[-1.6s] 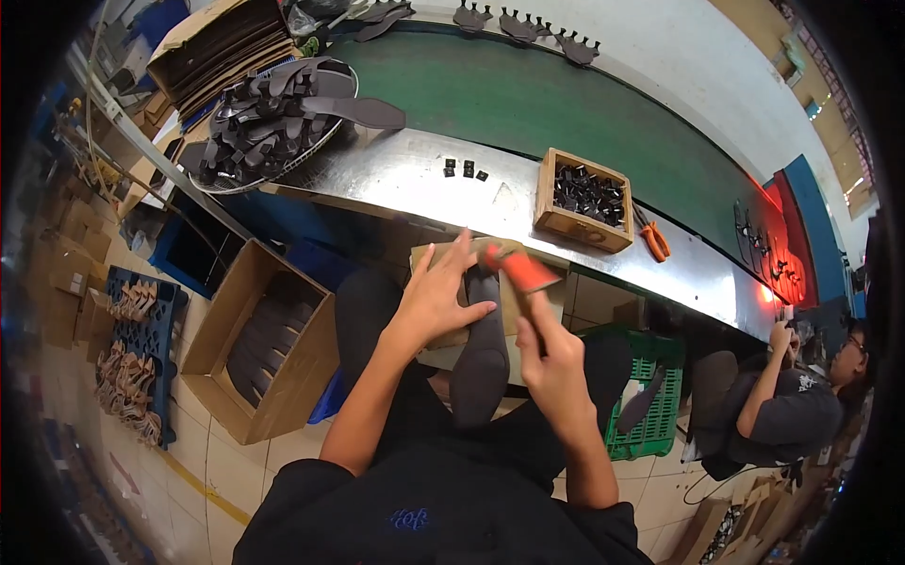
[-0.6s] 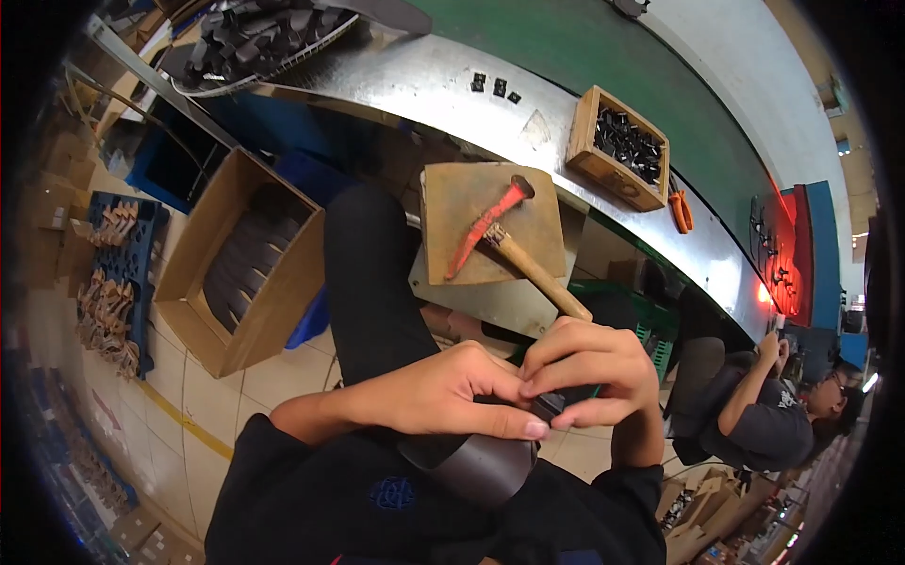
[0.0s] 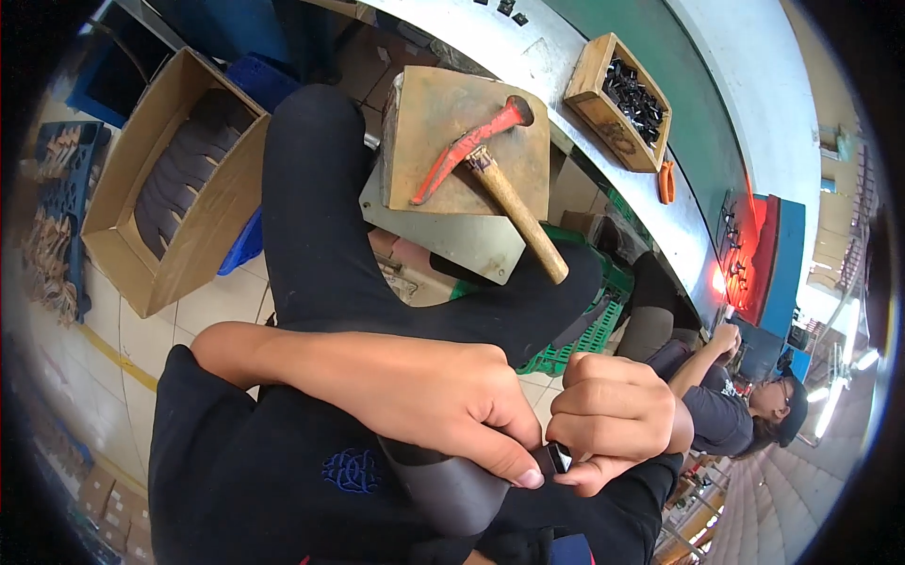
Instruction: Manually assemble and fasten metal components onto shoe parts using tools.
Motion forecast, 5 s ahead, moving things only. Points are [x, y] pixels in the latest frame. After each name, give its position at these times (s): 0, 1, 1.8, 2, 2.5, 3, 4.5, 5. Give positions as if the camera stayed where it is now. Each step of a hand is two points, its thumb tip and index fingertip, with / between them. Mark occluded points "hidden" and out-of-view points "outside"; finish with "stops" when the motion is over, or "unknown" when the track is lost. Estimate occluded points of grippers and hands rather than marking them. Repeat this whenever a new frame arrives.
dark heeled shoe sole: [460, 483] [488, 458] [475, 464] [469, 463] [446, 421] [460, 419] hidden hidden
left hand: [521, 482]/[509, 473] [523, 420]/[521, 392] [525, 423]/[517, 401] [526, 427]/[517, 400] [521, 383]/[490, 388] [510, 383]/[484, 391] unknown
right hand: [551, 463]/[552, 428] [551, 406]/[545, 349] [563, 431]/[530, 378] [541, 417]/[527, 373] [537, 361]/[502, 332] [568, 355]/[503, 344] [613, 317]/[609, 289] [582, 275]/[591, 270]

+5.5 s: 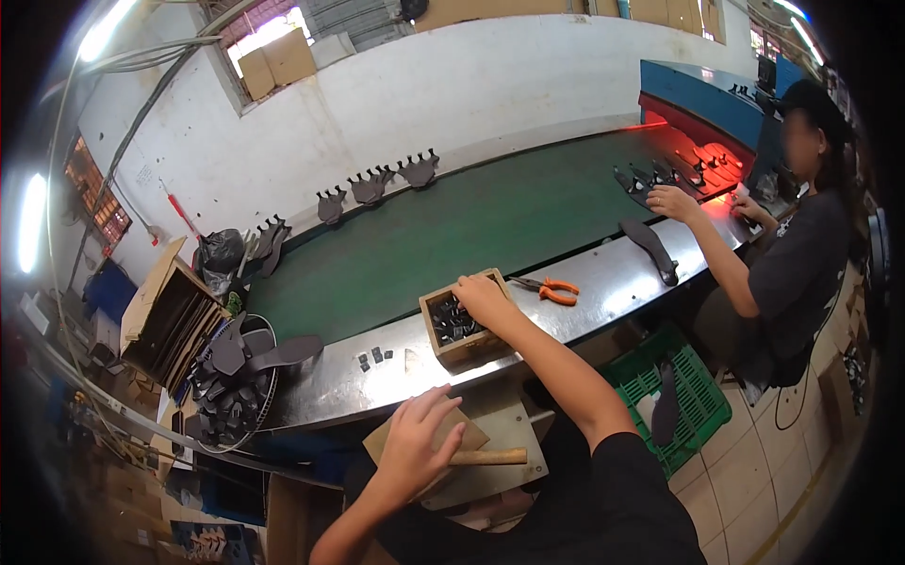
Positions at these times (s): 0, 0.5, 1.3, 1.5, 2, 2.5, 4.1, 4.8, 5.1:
red-headed hammer with wooden handle: [474, 458] [474, 458] [474, 458] [474, 458] [521, 398] [645, 407] [396, 399] [377, 430] [382, 406]
dark heeled shoe sole: [649, 247] [649, 247] [433, 453] [319, 487] [414, 467] [431, 466] [435, 472] stops
left hand: [457, 431]/[455, 404] [436, 422]/[434, 403] [461, 466]/[444, 420] [327, 485]/[333, 445] [392, 432]/[376, 412] [428, 336]/[426, 322] [407, 426]/[399, 411] [405, 435]/[397, 420] [407, 437]/[401, 420]
right hand: [458, 304]/[457, 295] [531, 257]/[533, 243] [488, 482]/[448, 451] [457, 461]/[454, 415] [535, 430]/[539, 426] [623, 420]/[618, 407] [408, 410]/[408, 400] [407, 432]/[396, 419] [418, 433]/[409, 411]

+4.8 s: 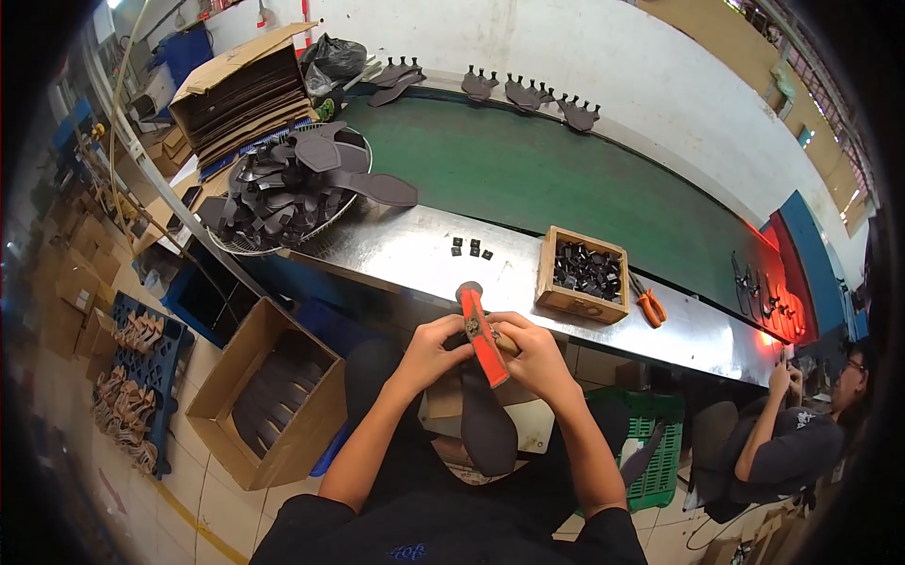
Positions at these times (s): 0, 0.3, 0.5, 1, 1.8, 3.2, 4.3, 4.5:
red-headed hammer with wooden handle: [485, 335] [530, 319] [523, 354] [511, 359] [488, 361] [490, 385] stops
orange-handled pliers: [646, 301] [646, 301] [646, 301] [646, 301] [646, 301] [630, 400] [580, 471] [580, 472]
dark heeled shoe sole: [485, 407] [483, 407] [485, 411] [484, 412] [495, 495] [502, 513] [497, 529] [497, 529]
small black heel tip: [481, 334] [478, 338] [482, 349] [492, 379] [511, 439] [523, 450] [517, 466] [517, 467]
left hand: [478, 349]/[476, 329] [477, 351]/[480, 331] [476, 350]/[480, 331] [478, 369]/[448, 295] [506, 462]/[488, 454] [526, 472]/[501, 478] [522, 489]/[496, 490] [520, 490]/[492, 490]
right hand: [490, 348]/[490, 330] [521, 361]/[522, 333] [518, 385]/[522, 348] [512, 384]/[522, 346] [508, 389]/[506, 356] [636, 423]/[621, 426] [597, 495]/[595, 480] [598, 496]/[596, 482]

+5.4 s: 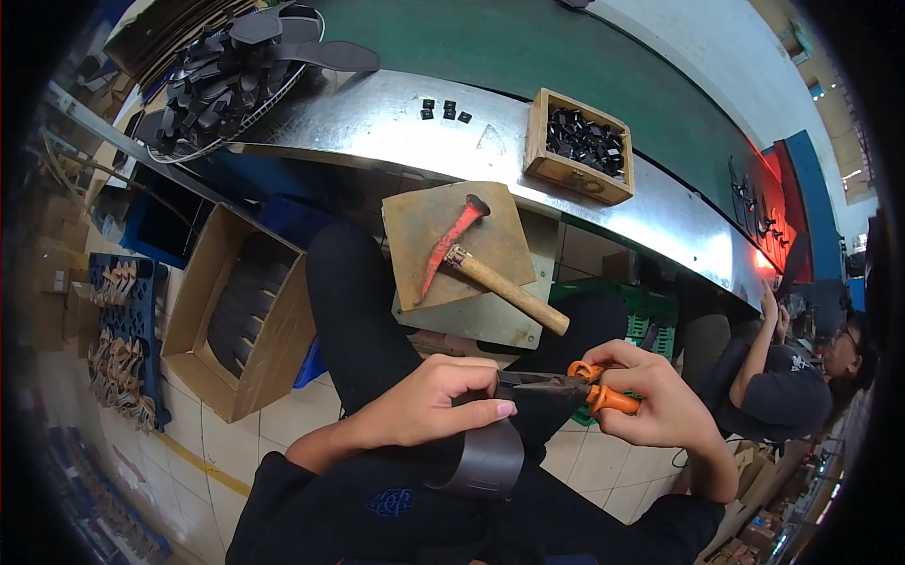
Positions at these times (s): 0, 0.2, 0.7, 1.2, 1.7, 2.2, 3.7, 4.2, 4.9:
red-headed hammer with wooden handle: [474, 267] [474, 267] [474, 267] [474, 267] [474, 267] [474, 267] [474, 267] [474, 267] [655, 373]
orange-handled pliers: [581, 386] [582, 385] [576, 383] [572, 386] [572, 379] [568, 369] [651, 193] stops
dark heeled shoe sole: [488, 455] [488, 454] [484, 454] [484, 457] [479, 462] [492, 446] [248, 16] stops
dark heeled shoe sole: hidden hidden hidden hidden hidden hidden [718, 221] [458, 244] [470, 278]
left hand: [511, 411]/[479, 409] [511, 412]/[486, 409] [514, 404]/[517, 415] [503, 401]/[509, 419] [506, 405]/[505, 424] [510, 393]/[506, 409] [273, 7]/outside [526, 242]/[498, 141] [511, 151]/[494, 101]
right hand: [603, 419]/[600, 401] [602, 421]/[600, 401] [598, 420]/[593, 397] [588, 425]/[584, 401] [594, 408]/[589, 389] [593, 403]/[583, 387] [727, 231]/[728, 237] [545, 251]/[602, 175] [624, 361]/[616, 366]

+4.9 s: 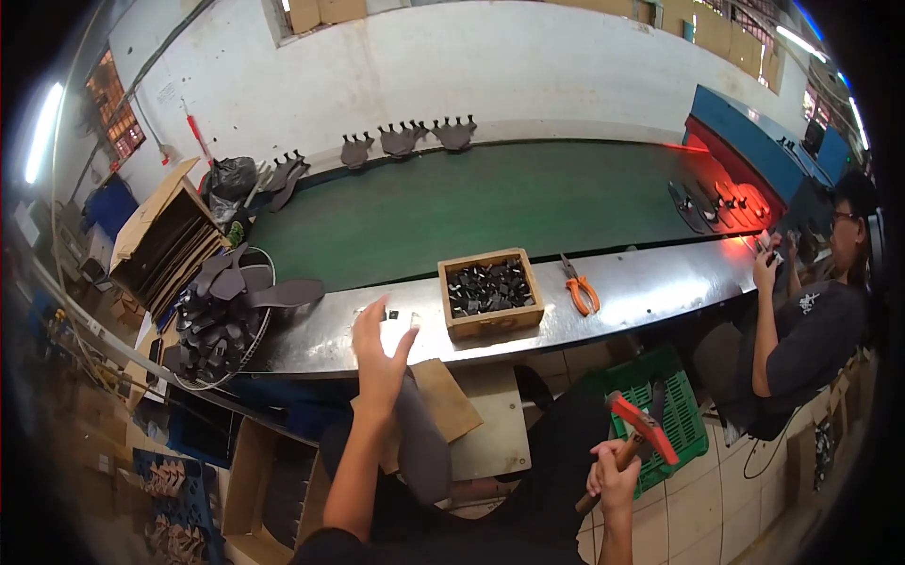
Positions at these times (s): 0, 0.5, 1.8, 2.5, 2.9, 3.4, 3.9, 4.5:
red-headed hammer with wooden handle: [635, 442] [601, 414] [458, 363] [415, 357] [407, 380] [429, 370] [410, 386] [485, 363]
dark heeled shoe sole: [420, 441] [420, 441] [415, 442] [428, 452] stops
small black heel tip: hidden hidden [414, 392] [393, 382] [395, 384] stops
left hand: [421, 336]/[391, 304] [474, 286]/[475, 281] [403, 401]/[386, 385] [396, 398]/[388, 386] [401, 397]/[390, 383] [403, 396]/[400, 382] [405, 399]/[400, 383] [413, 414]/[355, 367]
right hand: [600, 447]/[595, 455] [572, 420]/[566, 415] [423, 399]/[423, 390] [404, 384]/[401, 374] [404, 393]/[400, 379] [429, 406]/[416, 375] [416, 418]/[406, 387] [429, 426]/[424, 388]

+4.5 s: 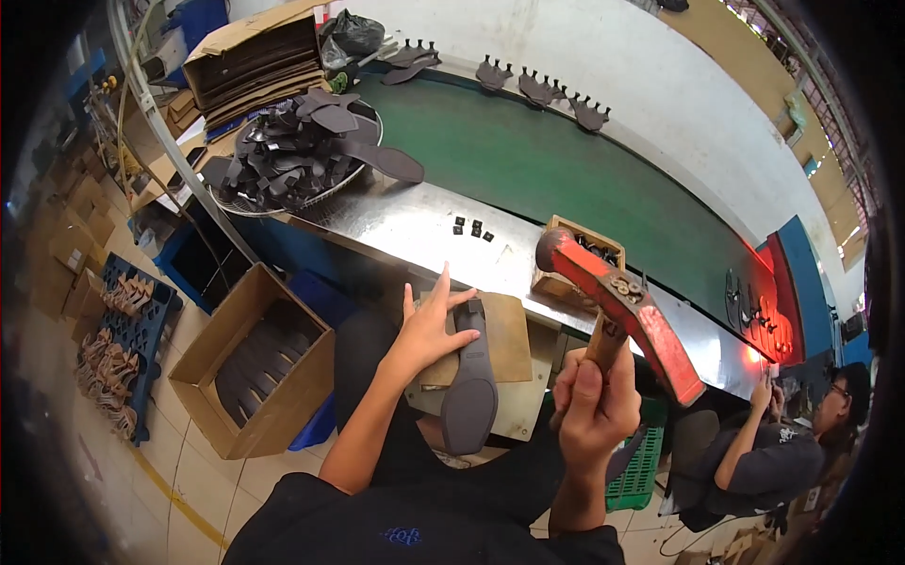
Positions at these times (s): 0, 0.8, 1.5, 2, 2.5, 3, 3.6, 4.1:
red-headed hammer with wooden handle: [612, 325] [484, 344] [494, 354] stops
dark heeled shoe sole: [471, 384] [477, 482] [480, 541] [514, 472] [509, 467] [448, 186] [383, 128] [383, 128]
small black heel tip: [475, 307] [503, 406] [546, 496] [527, 401] hidden hidden hidden hidden
left hand: [477, 338]/[445, 266] [500, 428]/[501, 432] [522, 512]/[511, 520] [515, 420]/[495, 416] [520, 430]/[497, 428] [400, 135]/[386, 143] [401, 226]/[408, 222] [413, 286]/[439, 287]
right hand: [558, 357]/[570, 319] [506, 380]/[498, 354] [547, 516]/[537, 487] [532, 419]/[531, 390] [527, 414]/[523, 402] [577, 382]/[561, 365] [552, 349]/[536, 342] [525, 330]/[507, 309]

